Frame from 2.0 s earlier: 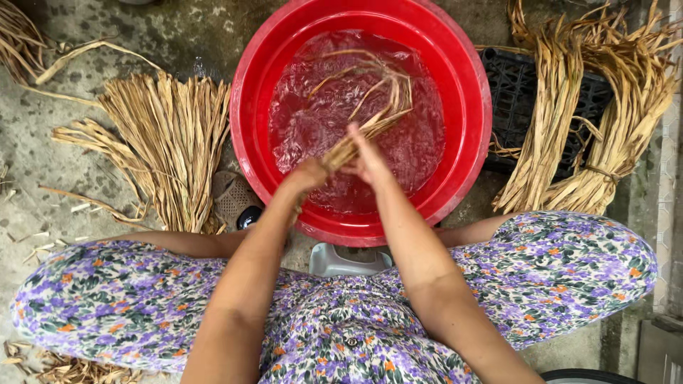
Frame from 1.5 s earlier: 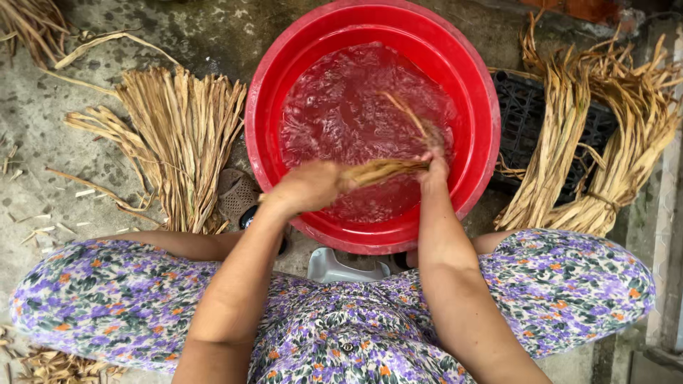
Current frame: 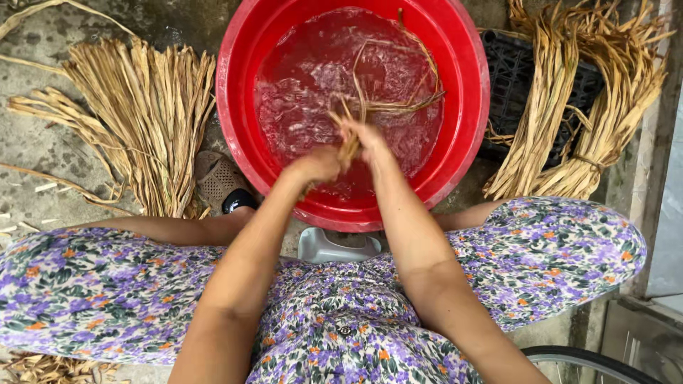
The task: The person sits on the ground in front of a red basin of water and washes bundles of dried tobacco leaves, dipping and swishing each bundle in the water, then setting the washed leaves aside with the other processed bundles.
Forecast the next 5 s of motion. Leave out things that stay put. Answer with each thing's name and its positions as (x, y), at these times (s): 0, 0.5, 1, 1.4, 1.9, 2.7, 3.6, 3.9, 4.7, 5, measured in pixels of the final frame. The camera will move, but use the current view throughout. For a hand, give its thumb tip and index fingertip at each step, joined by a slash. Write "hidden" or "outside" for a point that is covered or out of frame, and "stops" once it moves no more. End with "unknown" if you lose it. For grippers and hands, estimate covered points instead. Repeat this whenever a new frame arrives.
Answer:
small bundle of dried tan leaves: (363, 112) (367, 32) (321, 71) (325, 82) (325, 82) (315, 83) (314, 88) (315, 89) (315, 96) (312, 81)
left hand: (345, 166)/(337, 171) (370, 78)/(373, 39) (325, 131)/(317, 125) (322, 142)/(316, 135) (323, 149)/(322, 145) (339, 158)/(337, 156) (281, 132)/(298, 129) (320, 156)/(326, 169) (281, 109)/(290, 111) (327, 126)/(321, 109)
right hand: (342, 120)/(339, 124) outside (356, 132)/(354, 131) (342, 134)/(340, 136) (369, 138)/(366, 137) (358, 118)/(352, 126) (384, 96)/(367, 101) (369, 113)/(360, 126) (369, 132)/(365, 132) (333, 118)/(329, 111)

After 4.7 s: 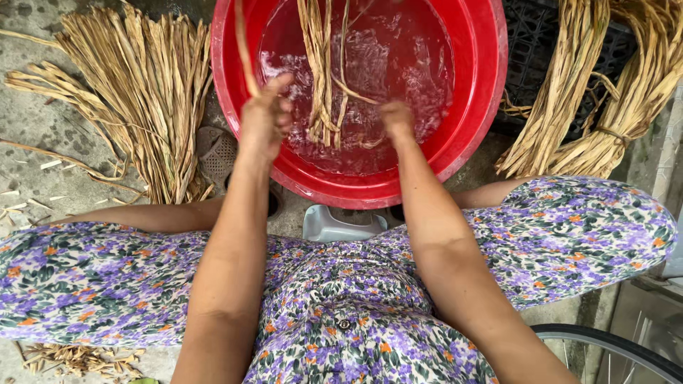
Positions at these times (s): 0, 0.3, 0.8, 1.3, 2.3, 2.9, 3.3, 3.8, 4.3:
small bundle of dried tan leaves: (318, 66) (316, 51) (311, 71) (306, 60) (307, 56) (305, 62) (322, 86) (28, 97) (335, 55)
left hand: (282, 81)/(292, 83) (332, 100)/(325, 82) (340, 134)/(344, 147) (174, 59)/(191, 76) (322, 115)/(323, 106) (292, 113)/(306, 121) (333, 136)/(338, 149) outside/(10, 34) outside
right hand: (377, 106)/(373, 106) (339, 91)/(334, 84) (362, 89)/(355, 92) (442, 86)/(434, 79) (331, 96)/(322, 97) (440, 72)/(419, 71) (358, 93)/(351, 94) (392, 64)/(379, 72) (345, 104)/(344, 107)

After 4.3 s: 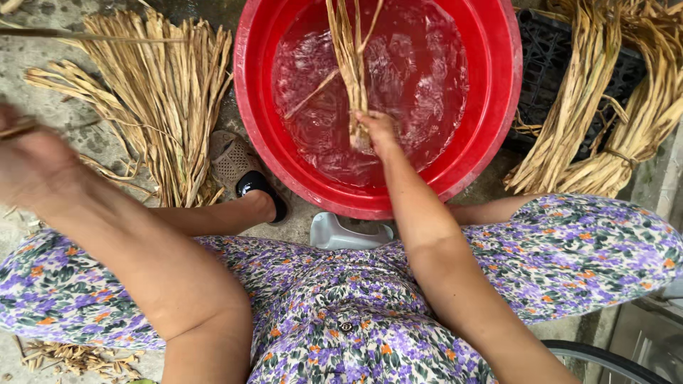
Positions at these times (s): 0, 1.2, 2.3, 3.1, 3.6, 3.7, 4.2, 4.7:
small bundle of dried tan leaves: (350, 66) (349, 95) (123, 70) (357, 67) (346, 69) (349, 66) (354, 91) (282, 37)
left hand: outside/(2, 103) (336, 136)/(350, 127) (117, 47)/(122, 18) (382, 107)/(381, 109) (350, 119)/(355, 125) (349, 118)/(354, 125) (360, 138)/(365, 145) (286, 87)/(296, 87)
right hand: (355, 113)/(354, 116) (430, 108)/(422, 111) (433, 96)/(424, 95) (505, 5)/(491, 7) (363, 86)/(356, 97) (366, 87)/(357, 100) (430, 80)/(415, 81) (435, 80)/(414, 88)

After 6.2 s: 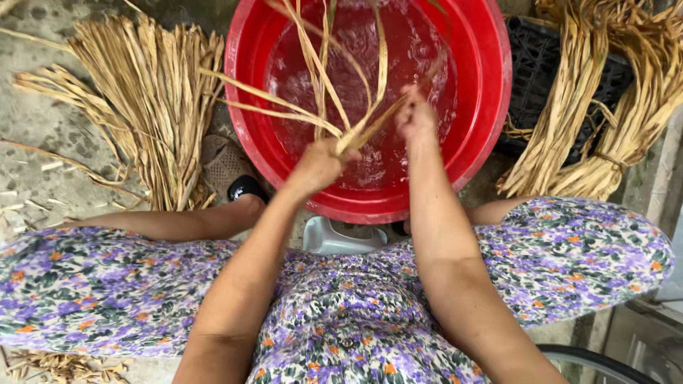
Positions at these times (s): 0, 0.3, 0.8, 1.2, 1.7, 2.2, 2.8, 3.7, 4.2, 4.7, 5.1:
small bundle of dried tan leaves: (341, 117) (324, 100) (115, 69) (60, 72) (276, 79) (307, 95) (319, 99) (293, 93) (320, 103) (323, 115) (278, 101)
left hand: (343, 157)/(352, 157) (327, 129)/(334, 142) (145, 58)/(161, 60) (81, 59)/(89, 41) (303, 94)/(306, 88) (329, 129)/(331, 133) (325, 141)/(326, 145) (313, 110)/(320, 107) (337, 131)/(338, 133) (332, 145)/(332, 158) (289, 128)/(290, 135)
right hand: (417, 87)/(406, 88) (351, 98)/(342, 109) (404, 84)/(389, 90) (352, 125)/(351, 124) (392, 111)/(391, 102) (328, 117)/(328, 123) (404, 82)/(401, 85) (373, 110)/(377, 115) (352, 93)/(352, 96) (391, 88)/(385, 93) (418, 72)/(389, 88)

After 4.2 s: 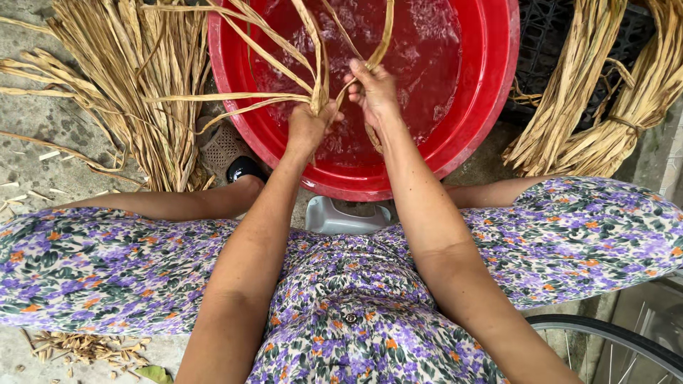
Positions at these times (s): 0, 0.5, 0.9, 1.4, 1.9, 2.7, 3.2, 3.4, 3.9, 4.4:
small bundle of dried tan leaves: (316, 77) (320, 90) (271, 76) (230, 63) (321, 87) (314, 81) (314, 77) (318, 77) (220, 67) (331, 66)
left hand: (336, 106)/(337, 108) (330, 121)/(330, 135) (283, 105)/(286, 112) (258, 92)/(260, 97) (326, 123)/(330, 131) (342, 117)/(341, 116) (334, 106)/(337, 108) (335, 113)/(338, 123) (241, 97)/(247, 103) (341, 110)/(342, 109)
right hand: (349, 64)/(349, 68) (390, 58)/(385, 64) (419, 38)/(388, 57) (440, 27)/(429, 31) (336, 75)/(330, 72) (366, 88)/(358, 90) (348, 66)/(335, 68) (344, 83)/(333, 93) (452, 58)/(433, 60) (347, 89)/(340, 86)

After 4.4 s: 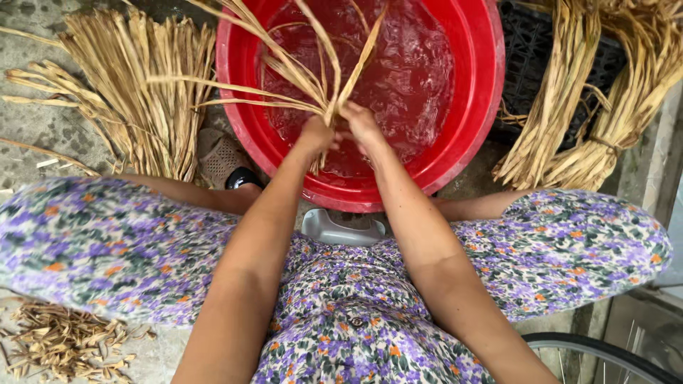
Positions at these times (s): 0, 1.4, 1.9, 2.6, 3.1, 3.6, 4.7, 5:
small bundle of dried tan leaves: (329, 85) (327, 57) (383, 121) (337, 74) (333, 71) (351, 109) outside (553, 102)
left hand: (338, 127)/(339, 126) (305, 134)/(307, 143) (348, 171)/(336, 187) (329, 154)/(325, 157) (343, 123)/(337, 131) (290, 67)/(301, 62) (279, 76)/(283, 73) (281, 83)/(285, 80)
right hand: (344, 107)/(337, 104) (333, 78)/(355, 76) (421, 50)/(408, 53) (319, 127)/(319, 134) (351, 131)/(353, 116) (401, 140)/(404, 141) (521, 126)/(529, 122) (539, 135)/(549, 137)

